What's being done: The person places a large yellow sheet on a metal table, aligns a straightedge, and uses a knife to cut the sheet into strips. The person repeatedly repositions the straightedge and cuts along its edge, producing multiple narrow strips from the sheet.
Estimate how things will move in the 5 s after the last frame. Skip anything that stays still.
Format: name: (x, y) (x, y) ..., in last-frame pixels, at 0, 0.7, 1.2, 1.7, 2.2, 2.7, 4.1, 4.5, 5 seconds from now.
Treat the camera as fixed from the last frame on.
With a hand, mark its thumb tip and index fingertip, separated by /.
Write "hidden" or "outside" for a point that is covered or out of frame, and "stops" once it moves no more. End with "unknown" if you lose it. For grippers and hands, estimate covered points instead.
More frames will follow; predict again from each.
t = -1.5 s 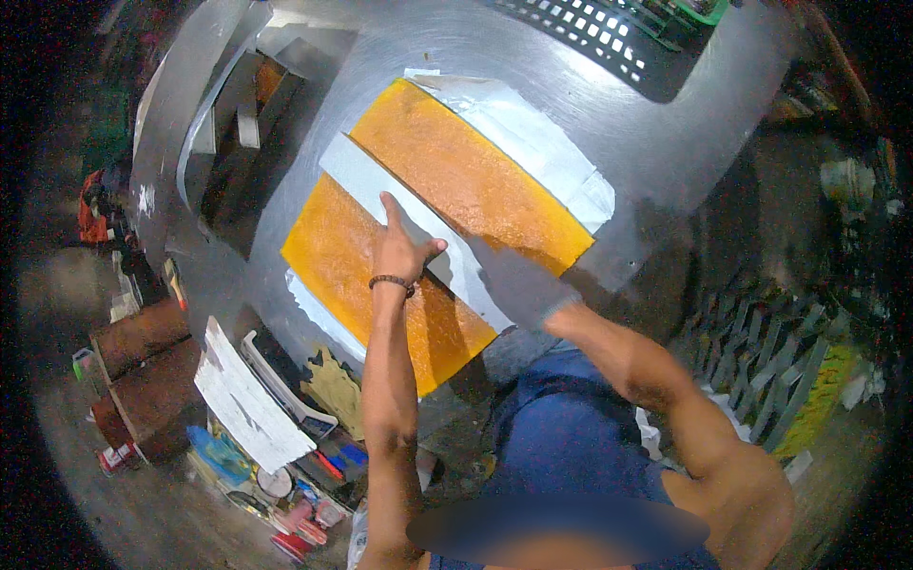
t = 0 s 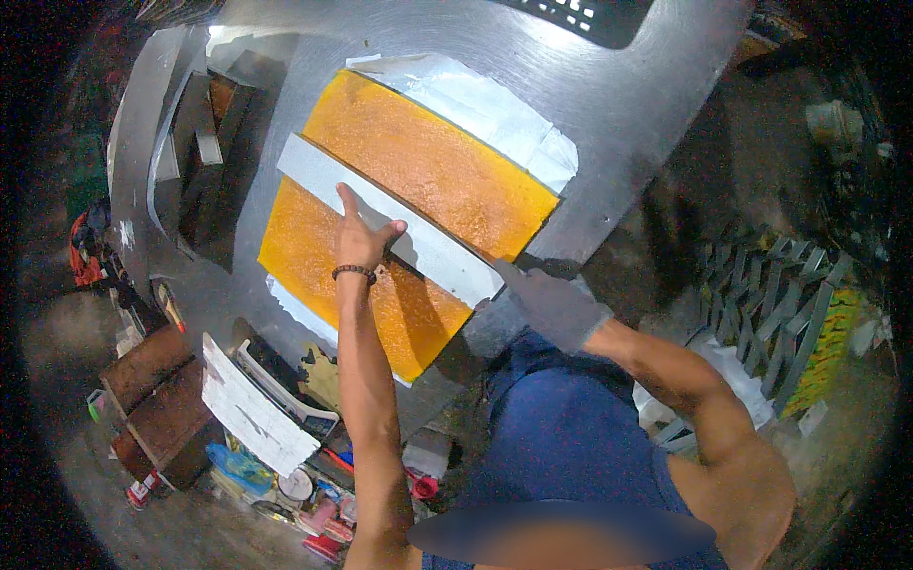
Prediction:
white metal straightedge: (388, 219) (389, 217) (391, 212) (397, 205) (417, 170) (421, 164) (426, 158) (417, 173) (413, 181)
long knife: (478, 254) (524, 282) (609, 332) (478, 196) (524, 150) (520, 142) (527, 143) (536, 124) (356, 115)
left hand: (402, 227)/(336, 187) (399, 225)/(336, 188) (405, 218)/(338, 181) (411, 185)/(339, 177) (439, 155)/(363, 148) (444, 149)/(371, 143) (447, 161)/(374, 134) (438, 181)/(370, 144) (440, 191)/(373, 151)
right hand: (528, 305)/(510, 269) (551, 310)/(532, 282) (623, 363)/(617, 333) (495, 271)/(510, 253) (538, 239)/(554, 233) (543, 228)/(556, 222) (547, 225)/(553, 215) (553, 177)/(547, 143) (398, 152)/(394, 125)

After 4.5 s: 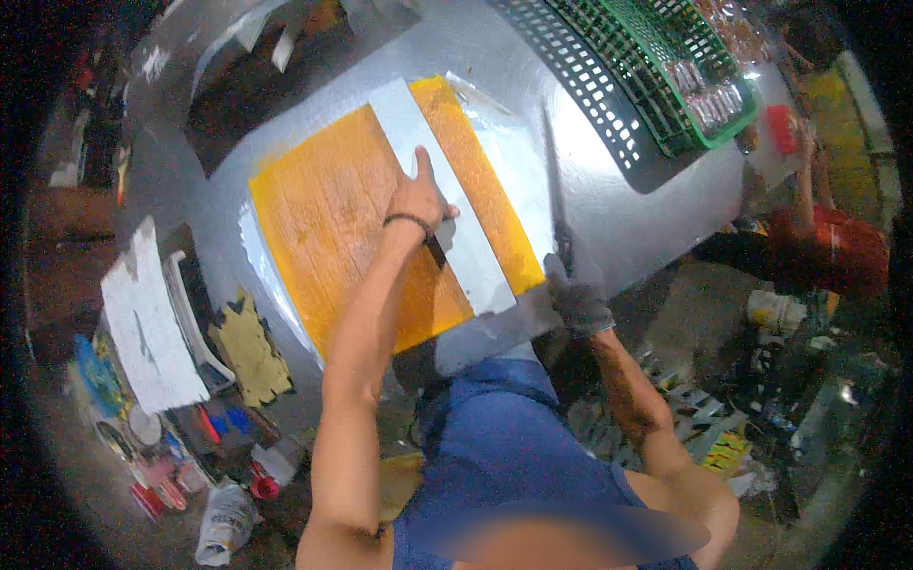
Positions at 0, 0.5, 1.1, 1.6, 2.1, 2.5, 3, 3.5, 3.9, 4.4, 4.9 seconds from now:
long knife: (559, 214) (430, 119) (463, 112) (460, 117) (429, 117) (425, 121) (423, 120) (426, 126) (435, 144) (459, 201) (466, 218)
left hand: (452, 213)/(417, 149) (450, 222)/(415, 156) (469, 214)/(427, 152) (465, 217)/(426, 159) (451, 224)/(409, 163) (440, 226)/(407, 162) (443, 223)/(407, 164) (434, 226)/(402, 163) (426, 225)/(402, 157) (430, 225)/(400, 156) (424, 222)/(395, 155)
right hand: (550, 259)/(558, 231) (445, 171)/(450, 148) (466, 177)/(470, 146) (463, 180)/(471, 148) (445, 169)/(450, 141) (438, 163)/(442, 147) (433, 184)/(442, 171) (443, 200)/(449, 175) (450, 204)/(455, 187) (469, 235)/(470, 221) (482, 269)/(480, 252)

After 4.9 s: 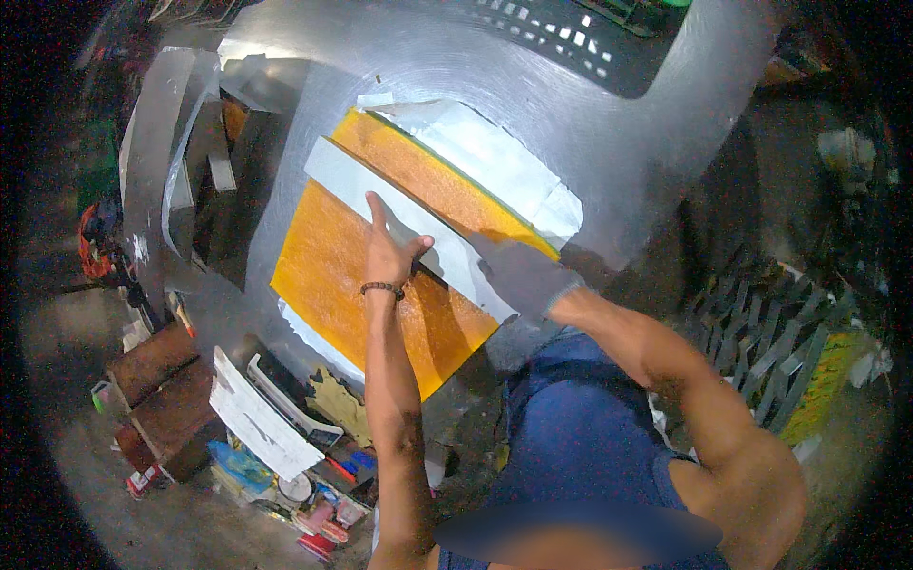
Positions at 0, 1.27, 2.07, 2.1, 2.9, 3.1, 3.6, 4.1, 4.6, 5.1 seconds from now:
white metal straightedge: (408, 229) (418, 234) (419, 238) (418, 237) (424, 221) (424, 221) (424, 221) (436, 266) (317, 354) (360, 345)
long knife: (454, 228) (524, 284) (558, 313) (562, 314) (499, 145) (505, 123) (562, 266) (571, 329) (631, 288) (442, 327)
white backing paper: (492, 157) (492, 157) (492, 157) (492, 157) (468, 144) (468, 153) (537, 232) (489, 354) stops
left hand: (426, 243)/(366, 198) (421, 239)/(362, 197) (425, 244)/(366, 206) (426, 245)/(367, 208) (340, 341)/(327, 350) (345, 336)/(335, 338) (305, 249)/(304, 245) (439, 300)/(424, 252) (323, 349)/(308, 337) (369, 319)/(338, 333)
right hand: (492, 272)/(486, 251) (556, 328)/(547, 292) (582, 344)/(569, 317) (591, 351)/(579, 324) (526, 187)/(540, 164) (527, 184)/(539, 161) (536, 306)/(559, 283) (525, 374)/(532, 360) (576, 339)/(587, 330) (453, 394)/(467, 382)

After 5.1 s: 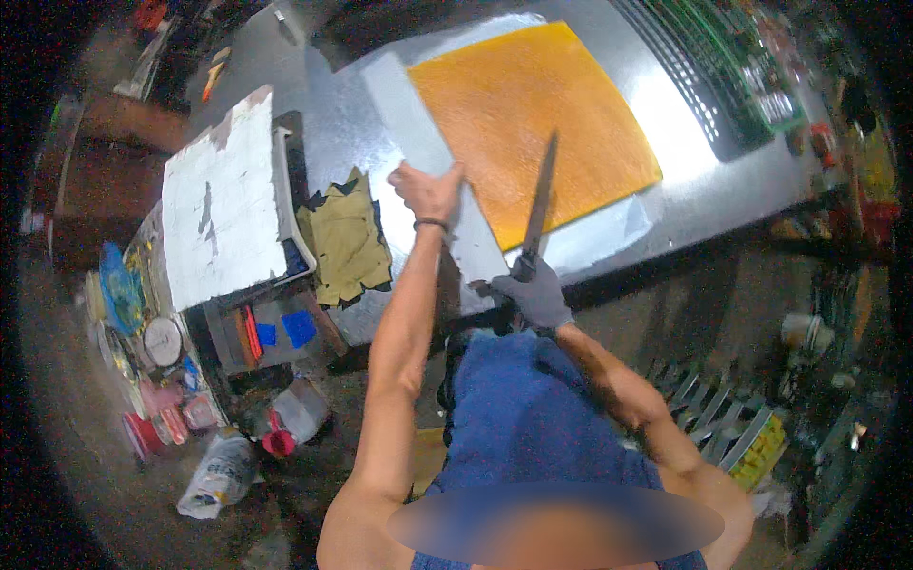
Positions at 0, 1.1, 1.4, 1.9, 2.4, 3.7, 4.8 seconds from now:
white metal straightedge: (439, 178) (467, 154) (466, 154) (468, 152) (470, 151) (458, 158) (457, 157)
long knife: (539, 207) (560, 188) (560, 189) (558, 190) (559, 189) (555, 111) (533, 181)
left hand: (459, 167)/(404, 165) (498, 157)/(440, 150) (497, 155)/(436, 148) (497, 153)/(439, 148) (496, 159)/(447, 147) (483, 170)/(429, 114) (485, 170)/(429, 112)
right hand: (496, 282)/(514, 278) (520, 252)/(531, 256) (519, 256)/(532, 252) (519, 254)/(531, 252) (522, 251)/(529, 253) (546, 190)/(548, 190) (516, 248)/(531, 248)

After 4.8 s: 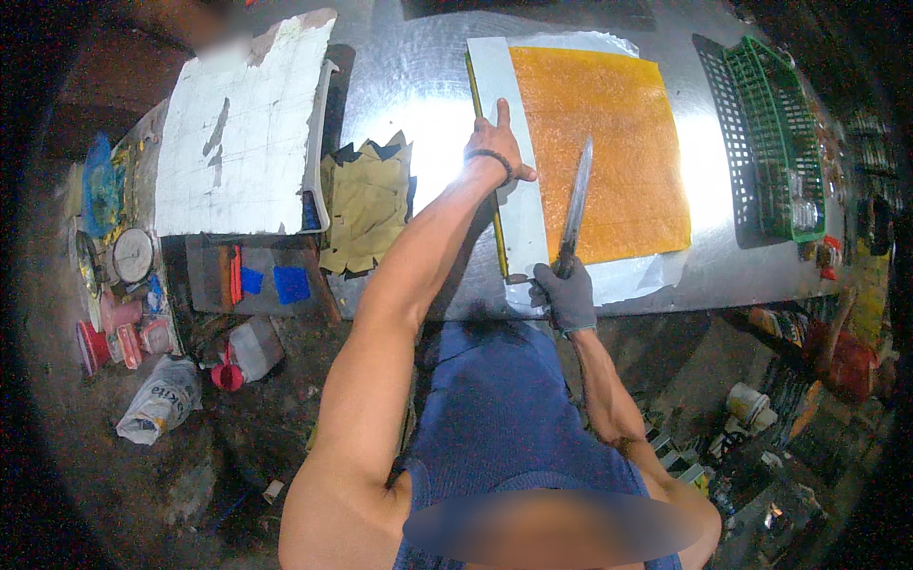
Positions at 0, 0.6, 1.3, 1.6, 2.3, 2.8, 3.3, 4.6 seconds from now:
white metal straightedge: (511, 157) (510, 158) (498, 158) (498, 155) (496, 156) (493, 158) (489, 161) (476, 155)
long knife: (576, 208) (578, 207) (516, 84) (516, 84) (512, 87) (513, 93) (516, 102) (534, 212)
left hand: (532, 179)/(496, 99) (533, 181)/(494, 103) (511, 184)/(488, 105) (507, 191)/(487, 107) (502, 190)/(484, 105) (491, 178)/(482, 103) (493, 180)/(479, 101) (487, 174)/(467, 94)
right hand: (539, 267)/(552, 270) (537, 268)/(553, 271) (512, 124)/(521, 108) (507, 132)/(520, 118) (510, 128)/(517, 120) (511, 145)/(518, 137) (510, 164)/(522, 146) (533, 256)/(536, 236)

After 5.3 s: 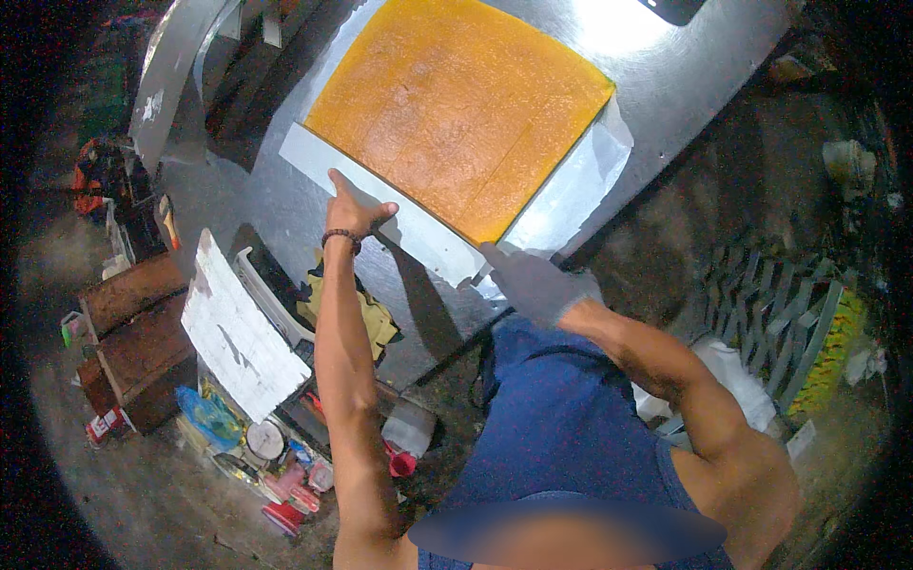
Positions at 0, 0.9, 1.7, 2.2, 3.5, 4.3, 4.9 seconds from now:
white metal straightedge: (381, 205) (383, 200) (384, 206) (412, 155) (413, 151) (415, 152) (411, 166)
long knife: (471, 241) (521, 267) (451, 195) (511, 135) (511, 139) (504, 138) (365, 108)
left hand: (386, 208)/(323, 173) (400, 206)/(329, 170) (393, 180)/(324, 175) (431, 135)/(354, 132) (437, 134)/(367, 122) (438, 144)/(369, 125) (426, 164)/(364, 138)
right hand: (512, 284)/(501, 255) (541, 296)/(533, 273) (477, 270)/(494, 250) (518, 218)/(531, 211) (517, 216)/(530, 208) (519, 216)/(530, 211) (419, 144)/(404, 113)

